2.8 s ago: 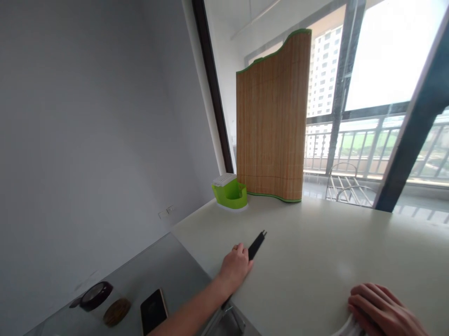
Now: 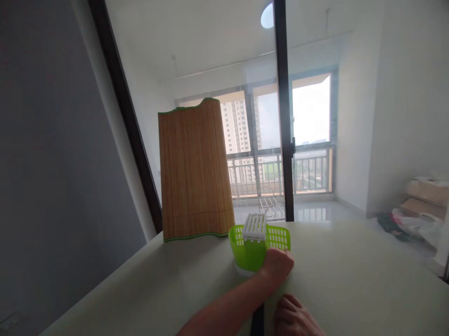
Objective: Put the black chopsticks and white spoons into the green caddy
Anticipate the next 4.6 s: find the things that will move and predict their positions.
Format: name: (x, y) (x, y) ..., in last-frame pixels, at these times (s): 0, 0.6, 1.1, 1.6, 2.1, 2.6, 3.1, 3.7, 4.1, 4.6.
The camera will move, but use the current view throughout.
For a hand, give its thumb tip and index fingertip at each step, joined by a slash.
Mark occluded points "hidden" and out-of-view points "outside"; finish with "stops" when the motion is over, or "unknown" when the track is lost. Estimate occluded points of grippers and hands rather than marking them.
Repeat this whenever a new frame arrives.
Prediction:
green plastic caddy: (258, 245) (281, 255) stops
pair of black chopsticks: hidden hidden hidden (234, 309) (235, 304) (222, 290) (231, 287) (238, 289) (236, 264) (264, 227)
left hand: (285, 260)/(286, 263) (293, 283)/(295, 277) outside/(249, 330) (226, 321)/(232, 313) (225, 320)/(234, 309) (226, 278)/(232, 278) (232, 285)/(237, 286) (241, 290)/(244, 285) (237, 262)/(240, 260) (267, 226)/(266, 227)
right hand: (267, 330)/(280, 335) outside outside outside (309, 277)/(306, 266) (320, 270)/(318, 260) (241, 312)/(235, 294) (239, 318)/(236, 321) (252, 305)/(245, 297) (286, 295)/(280, 296)

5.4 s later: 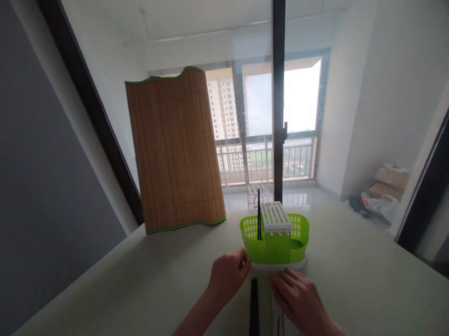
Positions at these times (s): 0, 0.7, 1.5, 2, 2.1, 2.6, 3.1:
bundle of black chopsticks: (254, 308) (244, 317) hidden hidden hidden hidden hidden
pair of black chopsticks: hidden (245, 313) (236, 299) (218, 267) (220, 266) (232, 268) (236, 276)
pair of black chopsticks: hidden hidden (256, 315) (256, 300) (258, 298) hidden hidden
left hand: (245, 252)/(244, 255) (245, 307)/(244, 303) (244, 276)/(239, 287) (216, 246)/(217, 249) (219, 251)/(220, 251) (232, 261)/(233, 264) (236, 271)/(238, 270)
right hand: (274, 287)/(269, 289) (270, 293)/(265, 294) (262, 308)/(257, 306) outside/(254, 330) (248, 329)/(257, 325) (245, 304)/(236, 282) (240, 306)/(238, 302)

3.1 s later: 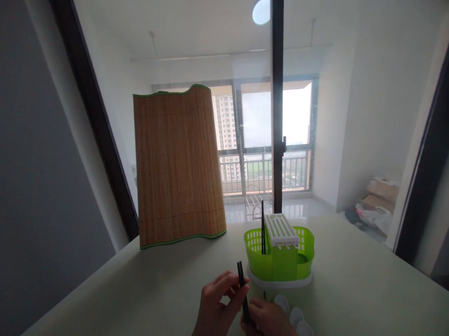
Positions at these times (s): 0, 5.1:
pair of black chopsticks: (243, 292) (260, 230)
left hand: (246, 287)/(248, 285) (240, 208)/(239, 206)

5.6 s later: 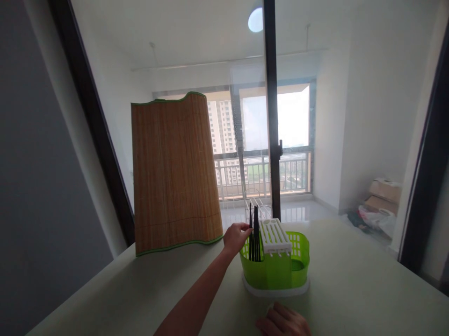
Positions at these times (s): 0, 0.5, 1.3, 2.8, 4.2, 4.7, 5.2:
white spoon: hidden hidden (260, 308) (248, 235) (247, 240) stops
white spoon: hidden hidden hidden hidden (263, 306) (248, 283) (243, 225)
left hand: (251, 229)/(250, 228) (244, 229)/(241, 225) (255, 288)/(255, 293) (244, 226)/(242, 228) (258, 285)/(257, 286) (241, 262)/(241, 260) (240, 217)/(239, 215)

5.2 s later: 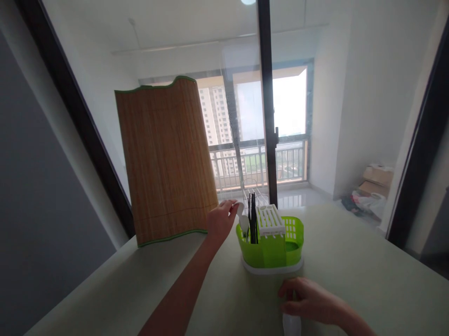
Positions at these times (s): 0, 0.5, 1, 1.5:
white spoon: (240, 212) (243, 225) stops
white spoon: (291, 322) (289, 321) (289, 323) (269, 295)
left hand: (237, 205)/(236, 203) (242, 219)/(241, 215) (247, 245)/(246, 236) (268, 281)/(271, 278)
right hand: (287, 309)/(281, 300) (294, 324)/(284, 307) (298, 320)/(290, 322) (276, 278)/(274, 273)

